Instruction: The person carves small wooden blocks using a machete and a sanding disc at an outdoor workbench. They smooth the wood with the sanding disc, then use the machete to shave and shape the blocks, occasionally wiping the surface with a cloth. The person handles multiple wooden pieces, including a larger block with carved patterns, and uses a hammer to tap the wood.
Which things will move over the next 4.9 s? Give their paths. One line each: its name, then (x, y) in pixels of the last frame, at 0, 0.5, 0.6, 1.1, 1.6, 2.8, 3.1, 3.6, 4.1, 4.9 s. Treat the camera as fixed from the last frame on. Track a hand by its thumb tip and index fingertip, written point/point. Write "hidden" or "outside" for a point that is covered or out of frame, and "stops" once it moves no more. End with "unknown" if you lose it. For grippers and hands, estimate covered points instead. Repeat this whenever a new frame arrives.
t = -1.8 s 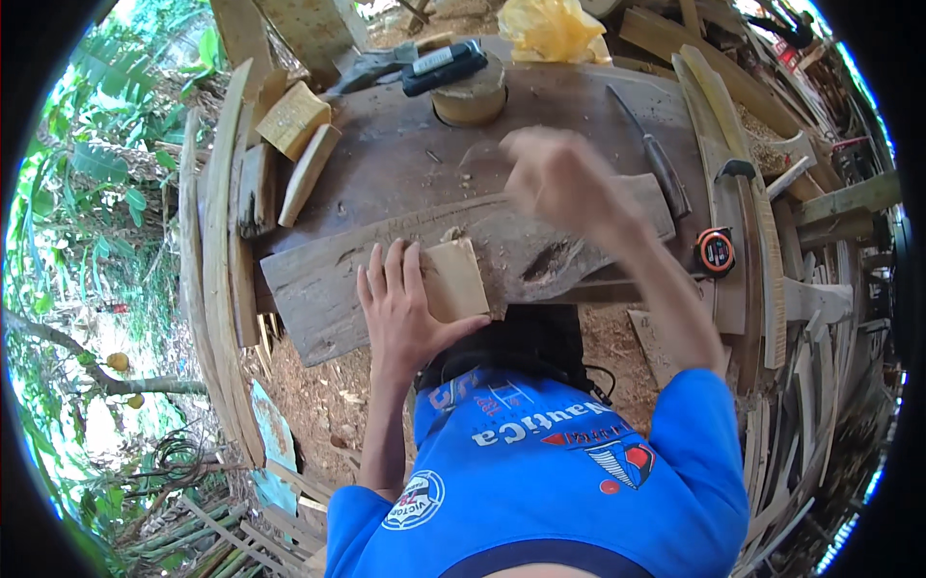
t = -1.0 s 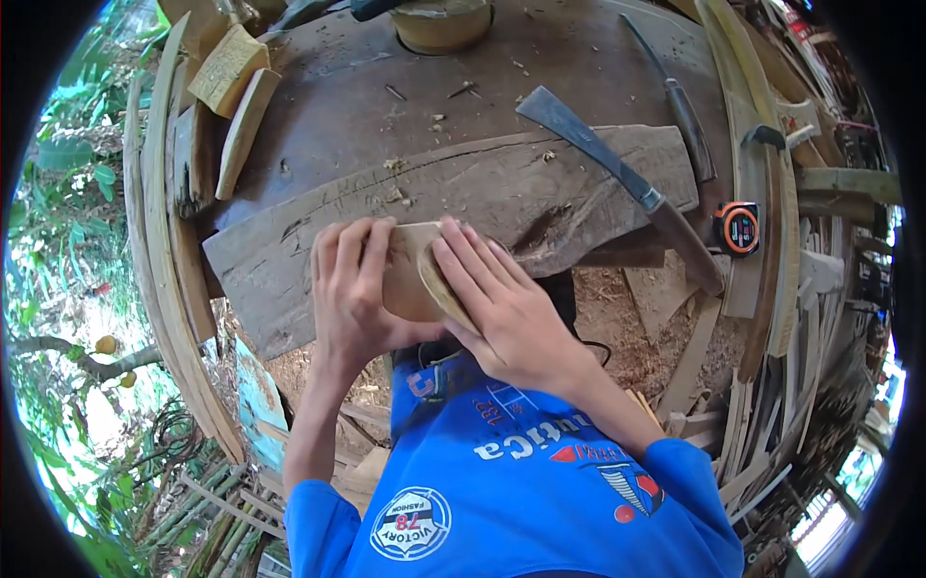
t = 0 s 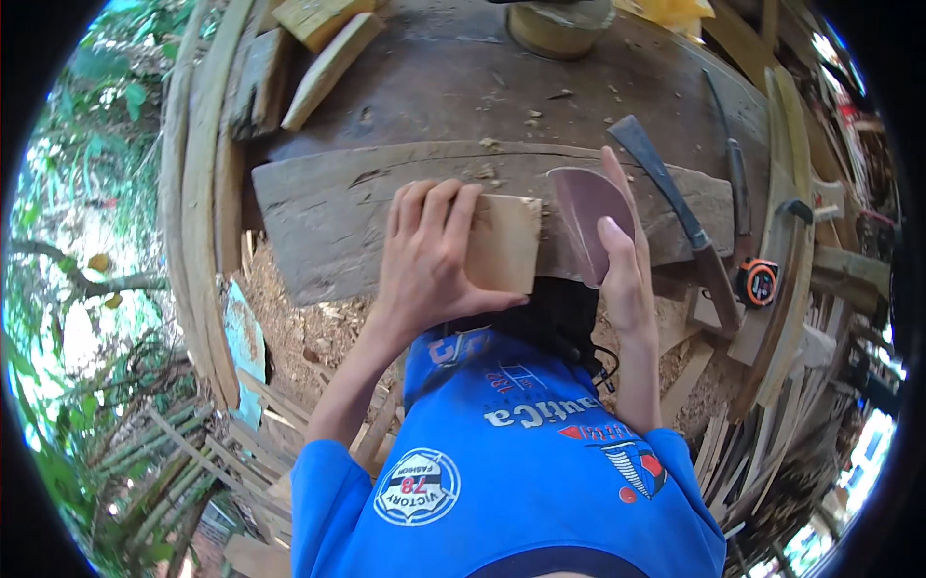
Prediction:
smooth pale wooden block: (489, 243) (481, 216) (488, 208) (490, 212) (499, 241) (488, 240) (490, 235) (498, 236) (494, 237) (497, 249)
round sanding disc: (586, 217) (544, 149) (550, 133) (553, 180) (572, 213) (604, 221) (593, 219) (580, 212) (565, 223) (535, 253)
left hand: (515, 291)/(474, 189) (517, 254)/(475, 169) (524, 240)/(478, 165) (528, 225)/(482, 167) (537, 228)/(504, 178) (542, 194)/(530, 184) (536, 184)/(523, 176) (513, 171)/(500, 163) (494, 177)/(476, 184) (499, 162)/(480, 173)
right hand: (605, 222)/(604, 159) (541, 134)/(554, 122) (544, 124)/(560, 105) (558, 157)/(558, 134) (568, 184)/(569, 162) (586, 241)/(605, 238) (581, 230)/(591, 193) (551, 237)/(553, 194) (529, 241)/(533, 197) (534, 290)/(528, 241)

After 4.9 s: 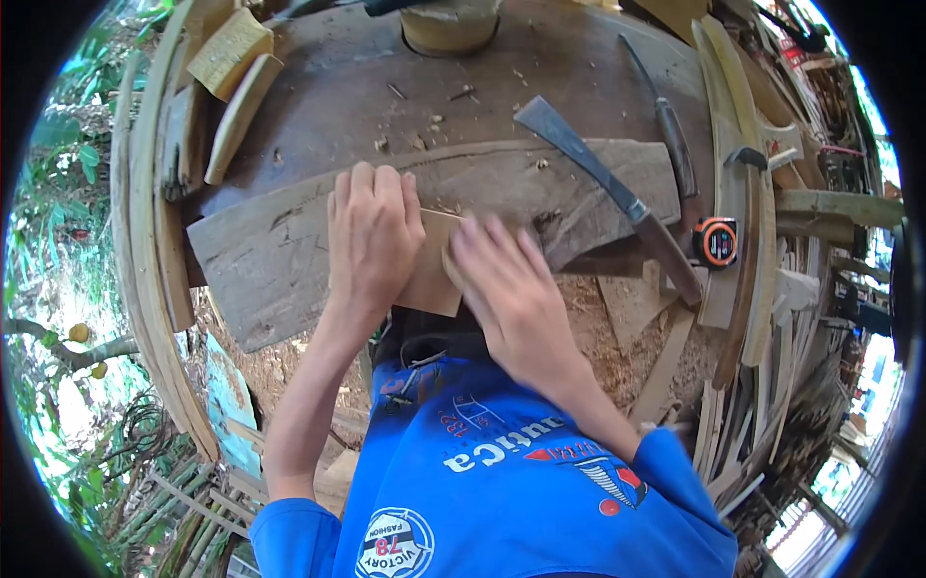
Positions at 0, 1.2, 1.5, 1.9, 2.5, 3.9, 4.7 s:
smooth pale wooden block: (422, 263) (391, 246) (417, 248) (416, 256) (417, 274) (408, 227) (391, 227)
round sanding disc: (459, 260) (461, 275) (482, 188) (465, 200) (476, 219) (487, 217) (438, 198)
left hand: (409, 175)/(393, 189) (439, 159)/(416, 161) (424, 202)/(407, 195) (426, 198)/(402, 199) (438, 215)/(414, 216) (429, 276)/(375, 180) (418, 266)/(361, 178)
right hand: (465, 299)/(449, 250) (461, 315)/(457, 270) (485, 182)/(483, 168) (464, 182)/(458, 170) (471, 200)/(464, 190) (450, 251)/(450, 186) (439, 226)/(429, 166)

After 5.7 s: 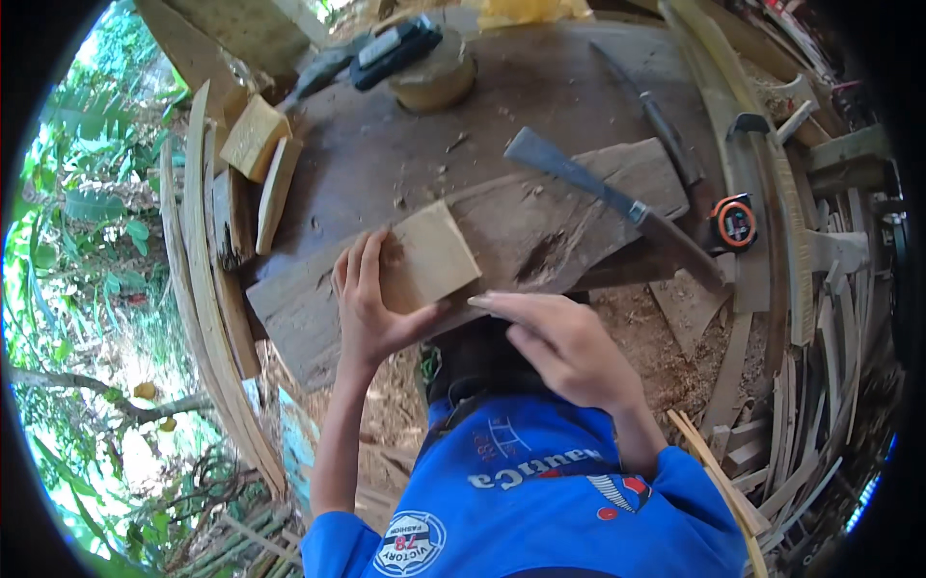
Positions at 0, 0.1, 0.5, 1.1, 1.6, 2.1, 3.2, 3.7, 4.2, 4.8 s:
smooth pale wooden block: (422, 260) (427, 253) (393, 293) (317, 327) (320, 332) (316, 329) (300, 275) (291, 287) (296, 283) (299, 372)
round sanding disc: (485, 303) (570, 216) (593, 130) stops
grey cloth: (321, 71) (321, 71) (321, 71) (321, 71) (326, 69) (328, 67) (303, 343) (299, 363) (300, 346) (394, 286)
left hand: (440, 301)/(383, 228) (436, 301)/(387, 224) (397, 344)/(320, 280) (262, 356)/(270, 300) (269, 356)/(279, 300) (267, 354)/(276, 300) (259, 332)/(287, 272) (257, 333)/(281, 281) (280, 361)/(283, 305) (260, 377)/(271, 358)
right hand: (516, 318)/(494, 284) (593, 242)/(576, 218) (605, 203)/(611, 171) (265, 126)/(266, 117) (331, 82)/(331, 74) (328, 94)/(326, 87) (358, 360)/(336, 339) (320, 344)/(283, 324) (343, 367)/(311, 365) (443, 310)/(393, 316)

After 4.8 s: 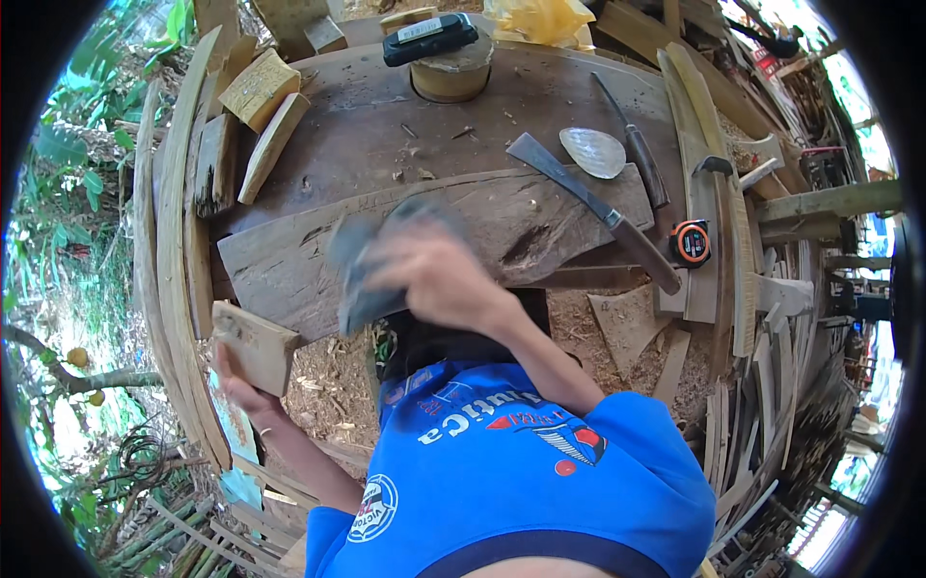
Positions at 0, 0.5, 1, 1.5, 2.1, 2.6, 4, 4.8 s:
smooth pale wooden block: (255, 347) (310, 417) (325, 444) (329, 444) (294, 341) (249, 390) (269, 256) (362, 99)
grey cloth: (379, 260) (322, 353) (288, 273) (227, 233) (534, 153) (347, 278) (385, 413) (488, 326)
wide weathered plank: (463, 224) (438, 263) (441, 239) stops
left hand: (214, 348)/(226, 329) (268, 418)/(273, 395) (288, 448)/(293, 424) (295, 448)/(295, 425) (250, 337)/(260, 317) (211, 402)/(218, 376) (263, 261)/(252, 248) (382, 161)/(369, 166)
right hand: (424, 289)/(376, 289) (380, 309)/(343, 302) (330, 230)/(287, 246) (276, 244)/(242, 252) (564, 189)/(553, 148) (430, 279)/(393, 268) (409, 374)/(380, 387) (531, 306)/(502, 299)

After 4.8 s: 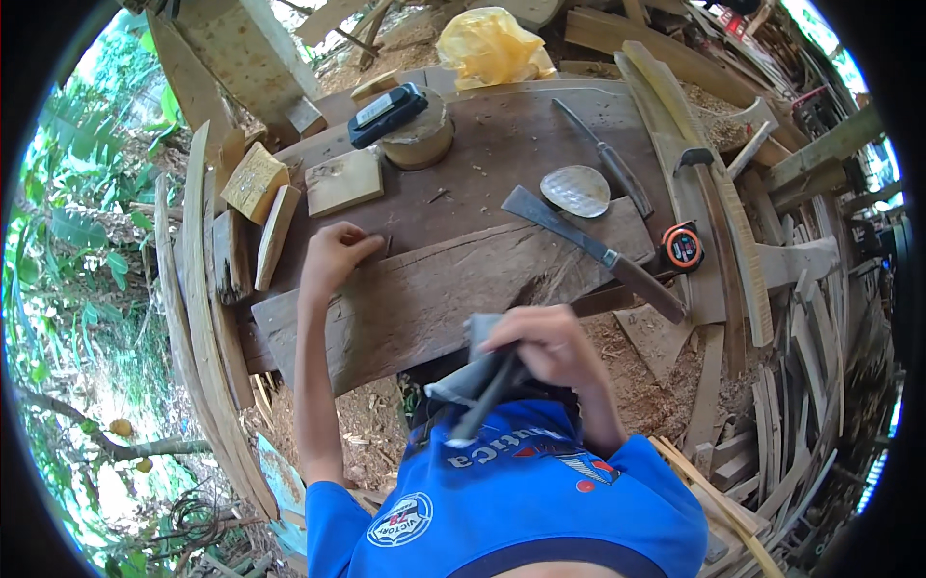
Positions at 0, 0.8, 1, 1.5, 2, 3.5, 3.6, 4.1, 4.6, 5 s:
grey cloth: (479, 376) (509, 348) (510, 348) (518, 347) (510, 348) (602, 98) (572, 58) (556, 130) stops
yellow block with carved marks: (255, 182) (255, 182) (255, 182) (255, 182) (252, 177) (454, 312) (462, 301) (443, 291) stops
small metal nail: (389, 244) (417, 213) (411, 210) (418, 195) (427, 179) (427, 179) (427, 179) hidden hidden hidden
left hand: (372, 235)/(362, 240) (413, 231)/(409, 225) (419, 224)/(407, 205) (446, 181)/(438, 173) (267, 168)/(246, 173) (435, 373)/(458, 279) (446, 364)/(471, 277) (444, 235)/(442, 195) (432, 188)/(429, 173) (430, 186)/(429, 174)
right hand: (521, 349)/(489, 349) (551, 325)/(526, 318) (554, 323)/(528, 315) (560, 323)/(532, 317) (551, 322)/(528, 315) (652, 140)/(658, 100) (630, 109)/(642, 67) (737, 275)/(745, 250) (708, 260)/(711, 236) (713, 253)/(709, 232)

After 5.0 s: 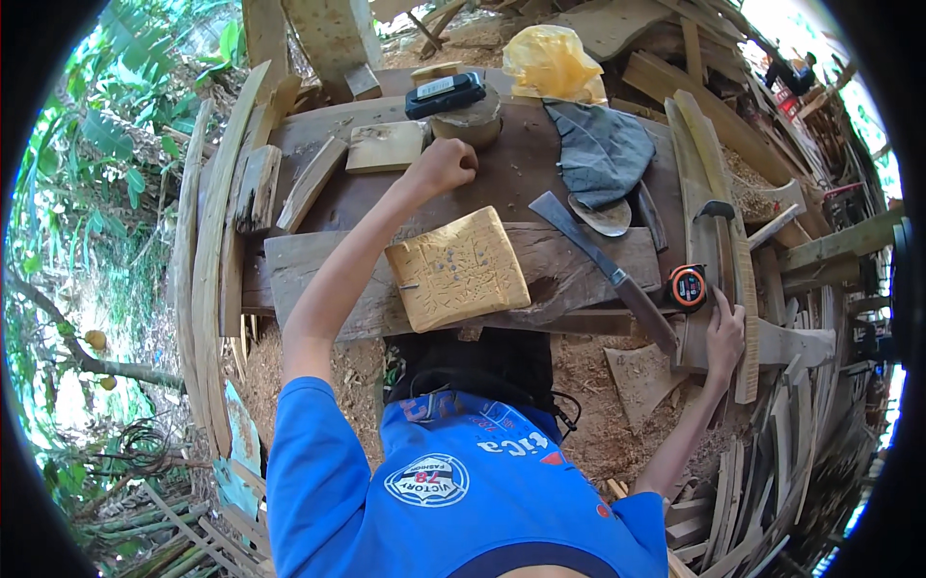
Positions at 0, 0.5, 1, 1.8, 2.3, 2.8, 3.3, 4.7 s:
claw hammer with wooden handle: (725, 270) (727, 271) (725, 270) (752, 270) (672, 299) (528, 290) (533, 290) (518, 290)
small metal nail: hidden (442, 220) (453, 235) hidden hidden hidden hidden hidden
left hand: (471, 174)/(473, 163) (445, 203)/(459, 199) (453, 241)/(457, 230) (458, 247)/(459, 235) (461, 247)/(459, 242) (465, 248)/(462, 240) (459, 321)/(415, 219) (440, 335)/(391, 238)
right hand: (718, 308)/(718, 288) (719, 311)/(718, 288) (718, 311)/(718, 288) (740, 323)/(752, 303) (628, 367)/(646, 311) (538, 344)/(549, 268) (545, 351)/(560, 272) (531, 345)/(533, 275)

